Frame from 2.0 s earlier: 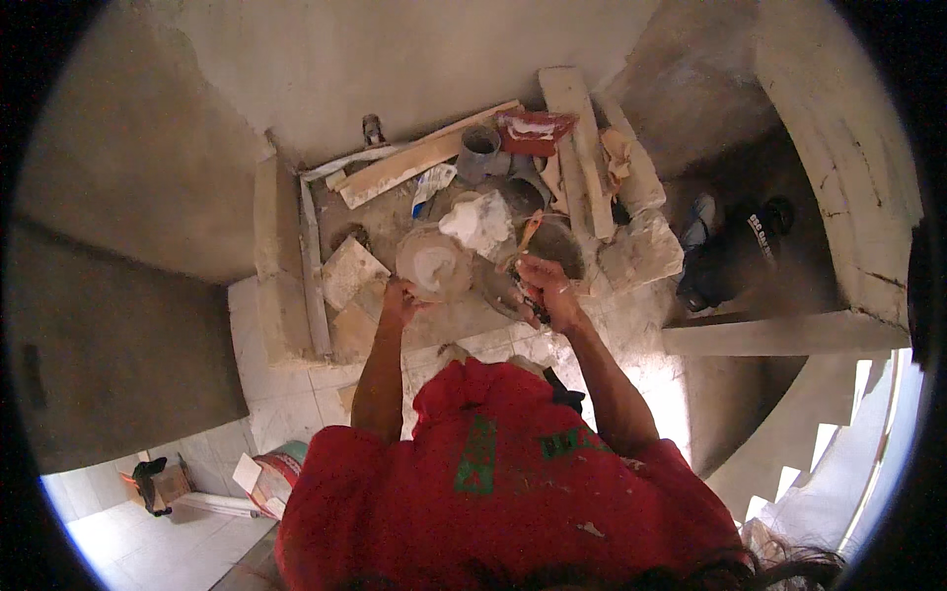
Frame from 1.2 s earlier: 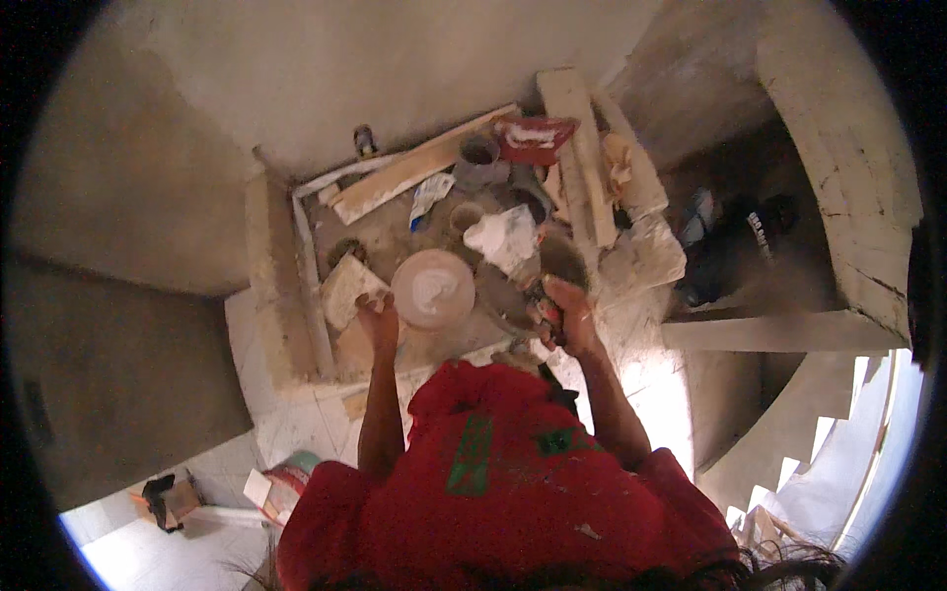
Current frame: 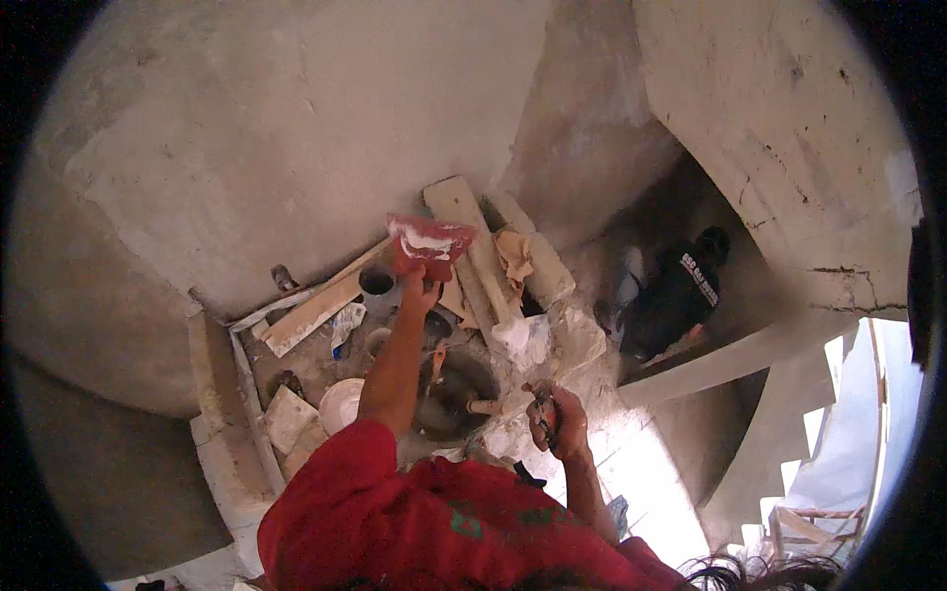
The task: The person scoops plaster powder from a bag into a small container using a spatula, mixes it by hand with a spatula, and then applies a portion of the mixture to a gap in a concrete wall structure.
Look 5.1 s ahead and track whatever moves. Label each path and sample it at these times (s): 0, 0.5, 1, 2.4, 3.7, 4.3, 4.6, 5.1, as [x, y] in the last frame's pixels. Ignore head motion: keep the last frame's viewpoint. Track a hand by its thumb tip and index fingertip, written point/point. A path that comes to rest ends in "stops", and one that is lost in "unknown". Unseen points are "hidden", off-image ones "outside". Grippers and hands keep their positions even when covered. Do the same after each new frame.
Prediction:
wide red plastic scraper: [429, 245] [443, 301] [472, 339] [221, 378] [219, 438] [230, 432] [253, 431] [362, 376]
metal spatula with handle: [528, 359] [566, 311] [530, 313] [376, 415] [382, 434] [381, 433] hidden hidden
left hand: [421, 267]/[420, 260] [405, 285]/[415, 275] [430, 307]/[450, 295] [199, 370]/[205, 349] [212, 437]/[216, 419] [222, 433]/[223, 414] [235, 430]/[238, 402] [306, 371]/[326, 357]
right hand: [560, 384]/[528, 389] [582, 365]/[565, 347] [550, 337]/[556, 311] [423, 446]/[407, 418] [416, 467]/[399, 439] [412, 456]/[399, 434] [413, 455]/[403, 436] [386, 462]/[381, 424]

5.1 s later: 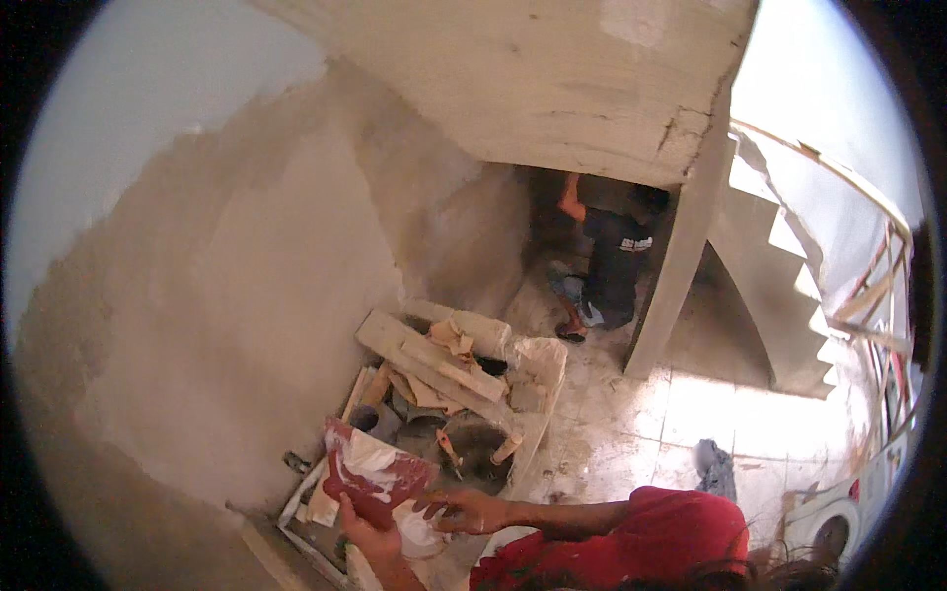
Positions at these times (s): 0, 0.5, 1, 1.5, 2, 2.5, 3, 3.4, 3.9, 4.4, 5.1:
wide red plastic scraper: [373, 470] [502, 338] [604, 272] [689, 295] [750, 303] [756, 307] [757, 312] [755, 312] [755, 311] [755, 321] [750, 315]
left hand: [339, 497]/[349, 482] [466, 369]/[482, 353] [552, 312]/[545, 305] [726, 280]/[727, 268] [709, 209]/[710, 202] [647, 179]/[634, 165] [648, 183]/[635, 167] [646, 168]/[635, 163] [654, 167]/[639, 159] [648, 165]/[631, 158] [651, 164]/[643, 158]
right hand: [436, 528]/[416, 505] [512, 394]/[516, 353] [642, 291]/[618, 282] [731, 309]/[715, 296] [778, 326]/[768, 308] [783, 323]/[773, 310] [782, 327]/[772, 314] [781, 325]/[772, 312] [782, 323]/[772, 311] [780, 334]/[771, 324] [777, 325]/[767, 313]

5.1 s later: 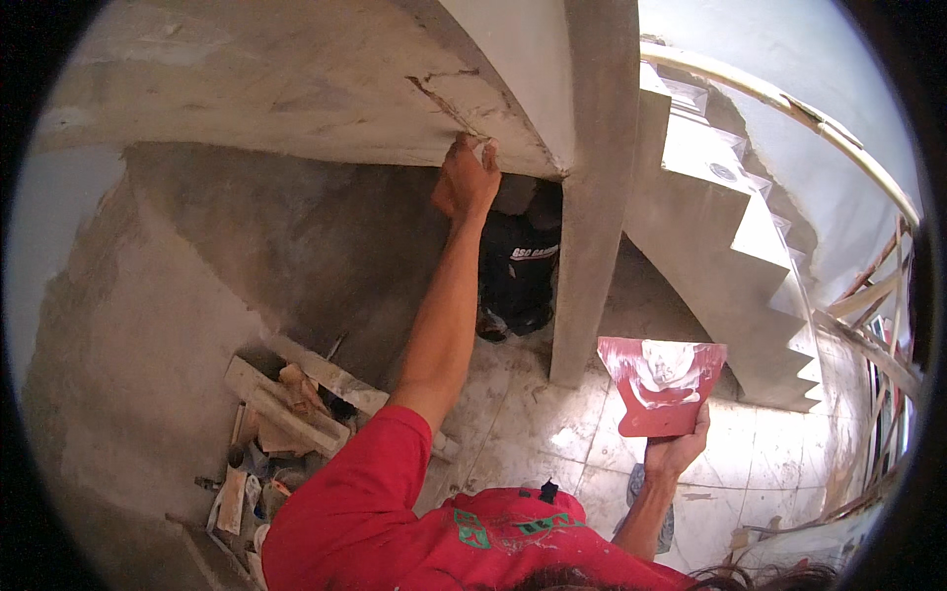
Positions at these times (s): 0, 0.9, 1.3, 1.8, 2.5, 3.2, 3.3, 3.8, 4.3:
left hand: [490, 147]/[475, 141] [474, 174]/[465, 167] [490, 138]/[479, 143] [489, 143]/[476, 140] [481, 136]/[467, 131] [476, 131]/[464, 130] [462, 136]/[451, 135] [472, 261]/[469, 253] [496, 396]/[497, 394]

